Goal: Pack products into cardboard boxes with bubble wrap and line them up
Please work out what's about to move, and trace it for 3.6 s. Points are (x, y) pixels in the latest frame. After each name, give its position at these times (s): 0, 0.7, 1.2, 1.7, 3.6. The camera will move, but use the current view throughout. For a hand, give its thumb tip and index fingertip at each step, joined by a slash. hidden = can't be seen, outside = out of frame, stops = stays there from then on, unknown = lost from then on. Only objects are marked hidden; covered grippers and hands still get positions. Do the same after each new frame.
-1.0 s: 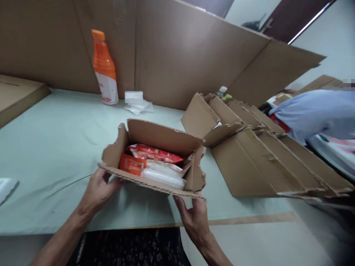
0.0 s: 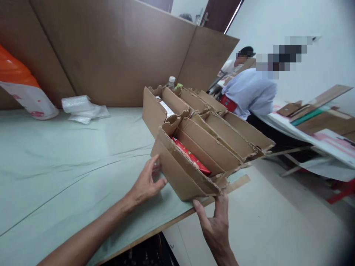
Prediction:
open cardboard box with snack packets: (187, 161) (193, 153) (189, 151) stops
left hand: (165, 179)/(158, 155) (172, 187)/(171, 163) (159, 228)/(168, 206) (159, 219)/(166, 205) (116, 189)/(117, 180)

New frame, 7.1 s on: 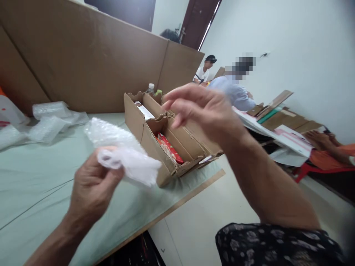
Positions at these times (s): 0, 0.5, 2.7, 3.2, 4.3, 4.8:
long bubble wrap sheet: hidden hidden (189, 108) (76, 111) (77, 156) (77, 156)
bunch of bubble wrap pieces: (122, 151) (101, 191) (99, 177) (43, 166) (34, 130) (31, 133)
small bubble wrap piece: hidden hidden hidden hidden (75, 140) (31, 80)
left hand: (126, 166)/(124, 155) (97, 184)/(98, 177) (94, 172)/(90, 157) (35, 162)/(16, 149) (26, 148)/(21, 141) (20, 149)/(16, 142)
right hand: (171, 107)/(168, 106) (199, 129)/(198, 128) (184, 93)/(186, 104) (94, 85)/(89, 90) (79, 143)/(78, 140) (29, 90)/(39, 92)

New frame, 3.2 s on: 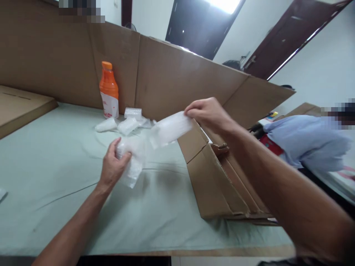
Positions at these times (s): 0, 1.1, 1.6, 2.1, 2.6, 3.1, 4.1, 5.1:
long bubble wrap sheet: (171, 129) (142, 155) (142, 155) (140, 156) (134, 87) (125, 107) (128, 110) (128, 110)
bunch of bubble wrap pieces: (132, 157) (123, 127) stops
small bubble wrap piece: hidden (138, 140) (137, 96) (125, 110) (125, 110) hidden hidden hidden
left hand: (129, 152)/(120, 139) (114, 137)/(113, 131) (112, 136)/(110, 130) (111, 135)/(110, 130) (111, 136)/(110, 130) (111, 135)/(111, 130) (109, 135)/(106, 130) (80, 196)/(77, 173)
right hand: (187, 113)/(182, 115) (142, 144)/(141, 141) (136, 102)/(139, 104) (142, 164)/(142, 163) (128, 89)/(132, 92) (125, 120)/(123, 113) (184, 188)/(177, 174) (166, 201)/(170, 184)

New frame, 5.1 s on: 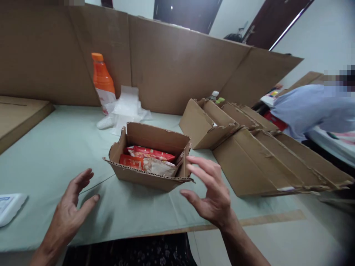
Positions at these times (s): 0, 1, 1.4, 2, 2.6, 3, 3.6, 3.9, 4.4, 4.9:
open cardboard box with snack packets: (151, 159) (129, 154) (122, 152) (115, 150) (120, 138) (122, 136) (124, 131) stops
long bubble wrap sheet: (128, 103) (128, 103) (129, 100) (165, 160) (168, 160) (168, 160) (164, 157) (164, 160) (166, 178) (168, 166)
right hand: (181, 184)/(183, 168) (147, 124)/(144, 116) (144, 102)/(139, 102) (178, 177)/(174, 173) (154, 162)/(149, 147) (158, 157)/(154, 144) (169, 175)/(165, 168) (175, 170)/(170, 170) (167, 200)/(163, 198) (192, 194)/(186, 189)

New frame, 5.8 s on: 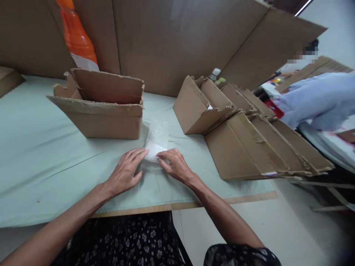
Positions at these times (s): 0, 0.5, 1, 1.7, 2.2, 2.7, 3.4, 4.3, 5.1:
open cardboard box with snack packets: (103, 106) (103, 106) (103, 106) (103, 106) (103, 106) (103, 106) (107, 103) (104, 103) (145, 119)
long bubble wrap sheet: (156, 146) (152, 154) (150, 156) (149, 161) (142, 177) (147, 171) (153, 141) (106, 107) (148, 124)
left hand: (140, 169)/(149, 152) (140, 165)/(144, 158) (141, 174)/(149, 163) (137, 170)/(135, 157) (141, 178)/(132, 162) (125, 160)/(122, 140) (89, 126)/(94, 120) (77, 126)/(53, 104) (113, 140)/(104, 123)
right hand: (159, 159)/(154, 158) (171, 175)/(165, 172) (158, 171)/(150, 167) (157, 171)/(152, 167) (153, 180)/(149, 176) (151, 171)/(150, 173) (158, 143)/(157, 143) (114, 97)/(118, 99) (157, 133)/(161, 132)

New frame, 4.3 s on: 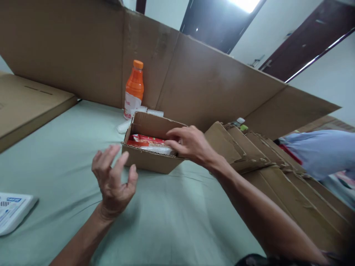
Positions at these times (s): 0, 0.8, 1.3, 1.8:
open cardboard box with snack packets: (156, 145) (183, 160) (126, 165) (116, 155)
long bubble wrap sheet: (160, 150) (184, 165) stops
left hand: (133, 166)/(131, 151) (157, 182)/(149, 161) (105, 211)/(70, 184) unknown
right hand: (168, 143)/(169, 143) (195, 178)/(195, 175) (159, 172)/(161, 156) (144, 166)/(142, 154)

